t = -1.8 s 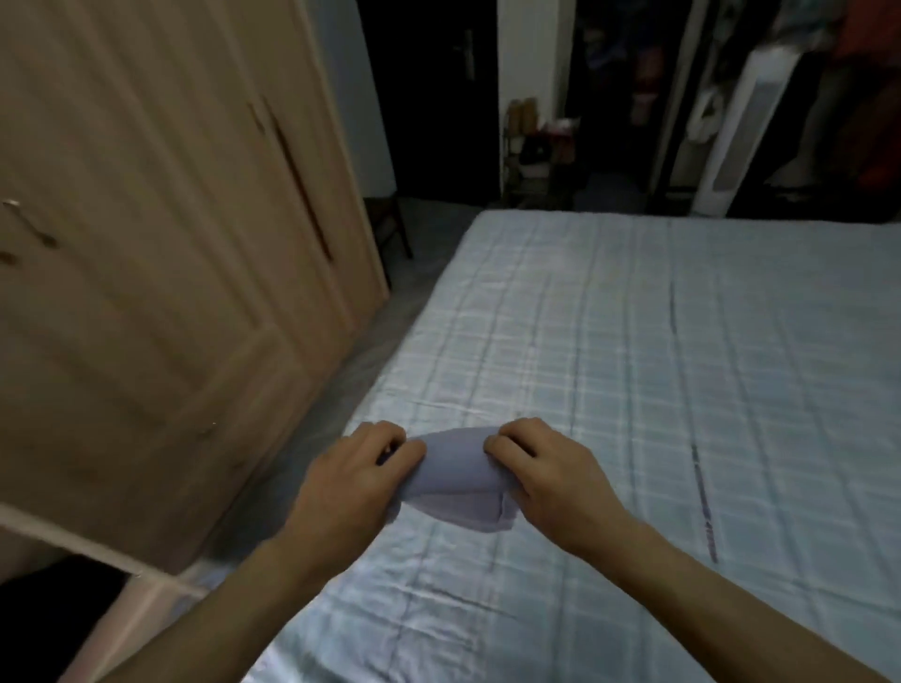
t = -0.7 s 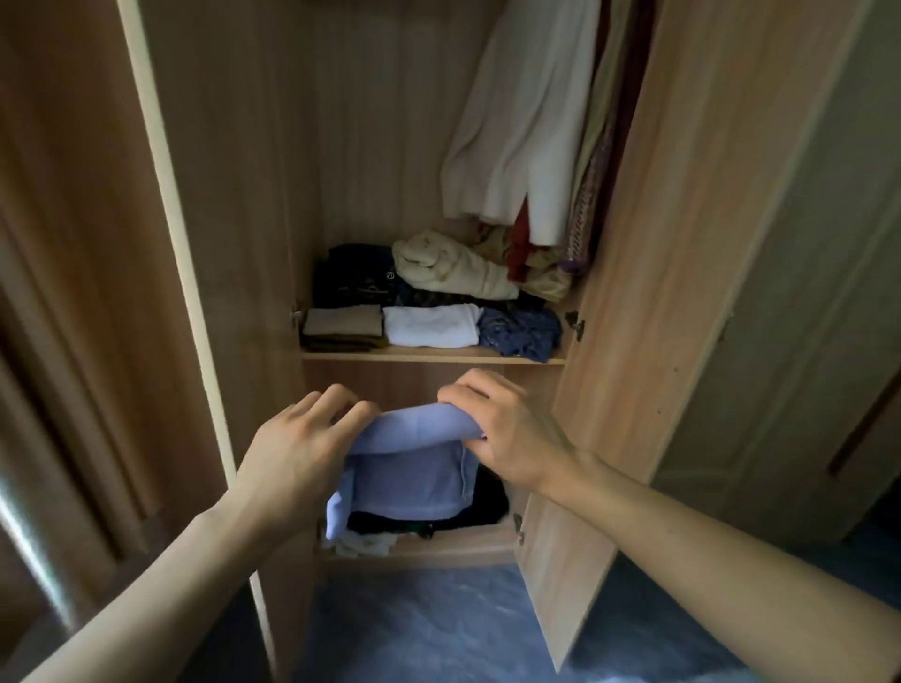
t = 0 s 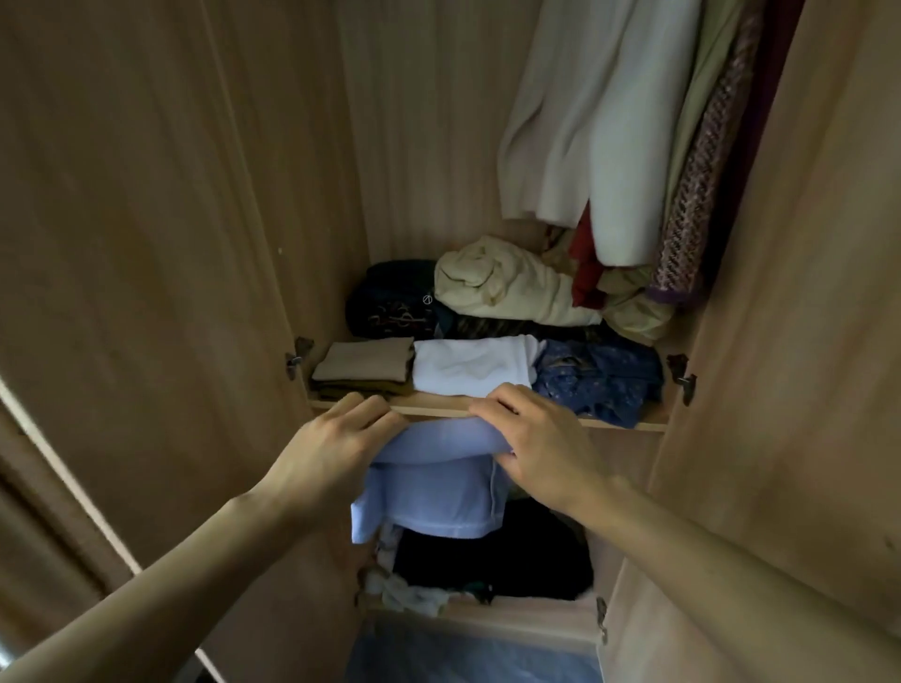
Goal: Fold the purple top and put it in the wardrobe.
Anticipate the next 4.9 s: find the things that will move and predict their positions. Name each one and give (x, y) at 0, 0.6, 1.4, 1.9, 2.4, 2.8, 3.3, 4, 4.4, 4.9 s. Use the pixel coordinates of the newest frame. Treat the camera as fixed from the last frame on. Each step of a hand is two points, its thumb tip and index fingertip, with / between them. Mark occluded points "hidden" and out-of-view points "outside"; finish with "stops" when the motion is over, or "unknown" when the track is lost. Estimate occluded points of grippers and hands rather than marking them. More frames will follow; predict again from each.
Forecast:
folded purple top: (435, 476) (459, 363) (471, 361) (471, 323) (466, 344) (466, 343) (467, 351) (467, 342) (455, 349) (455, 349)
left hand: (355, 468)/(396, 431) (405, 353)/(434, 335) (439, 385)/(447, 385) (433, 328)/(448, 317) (436, 355)/(442, 362) (461, 360)/(461, 340) (472, 364)/(469, 337) (467, 369)/(465, 344) (440, 333)/(435, 316) (404, 386)/(395, 361)
right hand: (501, 447)/(472, 415) (503, 352)/(492, 334) (504, 384)/(490, 372) (500, 331)/(489, 319) (491, 360)/(483, 352) (472, 357)/(478, 341) (472, 356)/(482, 339) (478, 368)/(487, 348) (453, 341)/(466, 323) (427, 395)/(438, 372)

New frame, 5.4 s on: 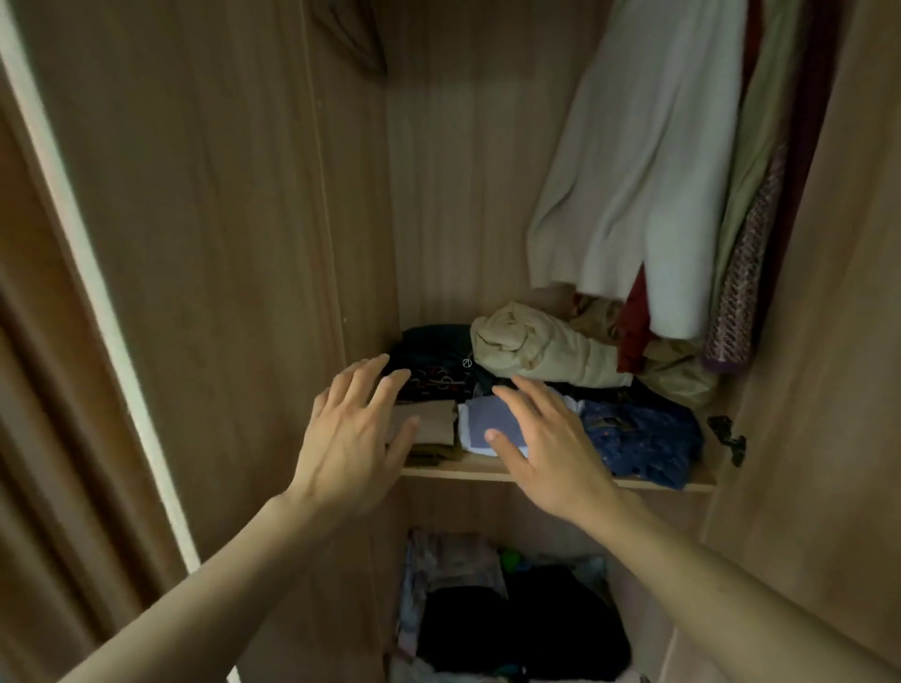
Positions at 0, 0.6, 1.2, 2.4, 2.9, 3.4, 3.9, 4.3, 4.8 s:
light wooden wardrobe door: (211, 296) (211, 296) (190, 254) (338, 286) (367, 266) (424, 225) (460, 235) (458, 222) (450, 217)
left hand: (414, 418)/(404, 375) (173, 399)/(110, 303) (176, 420)/(140, 338) (356, 363)/(386, 299) (440, 362)/(445, 300) (493, 362)/(506, 295) (513, 356)/(515, 294) (512, 353)/(520, 288) (502, 349)/(525, 290)
right hand: (490, 427)/(497, 384) (334, 432)/(363, 368) (299, 465)/(323, 397) (399, 478)/(432, 363) (432, 430)/(467, 347) (496, 396)/(533, 317) (519, 360)/(540, 303) (521, 353)/(542, 297) (523, 345)/(544, 293)

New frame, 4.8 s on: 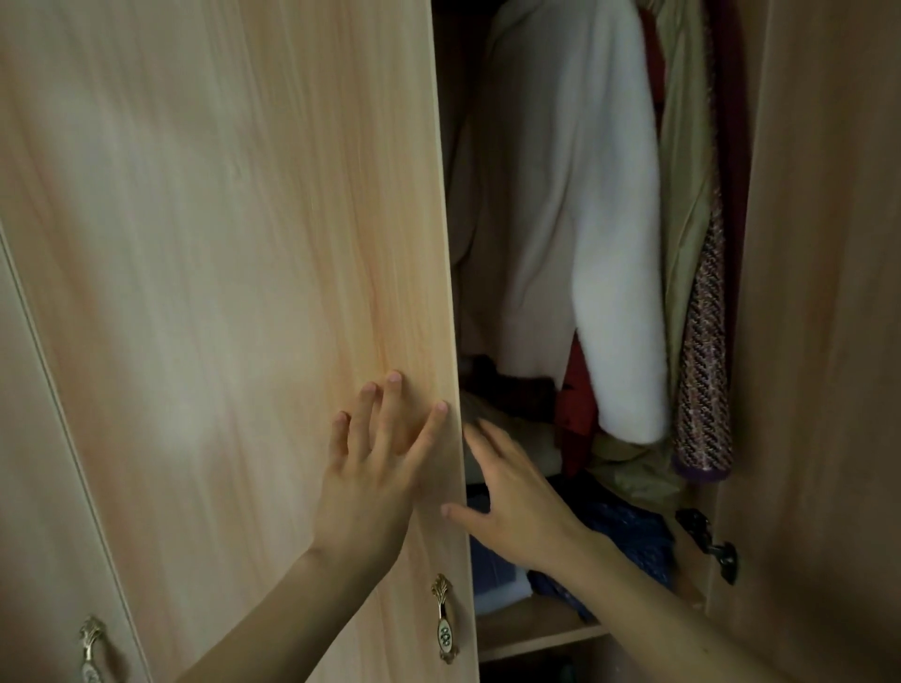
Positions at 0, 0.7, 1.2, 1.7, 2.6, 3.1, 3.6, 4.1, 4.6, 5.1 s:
light wooden wardrobe door: (253, 331) (233, 333) (418, 438) stops
light wooden wardrobe door: (824, 352) (824, 352) (824, 352) (824, 352) outside (848, 383) (681, 364) (626, 362) (603, 328) (599, 308)
left hand: (404, 501)/(427, 406) (387, 480)/(424, 397) (503, 500)/(484, 426) (897, 629)/(828, 503) outside outside (594, 636)/(579, 522) (507, 561)/(495, 468) (466, 558)/(456, 469) (467, 551)/(462, 483)
right hand: (435, 502)/(455, 408) (454, 484)/(475, 411) (516, 519)/(538, 438) outside outside outside (639, 601)/(631, 484) (571, 524)/(533, 433) (536, 493)/(509, 413) (523, 472)/(500, 401)

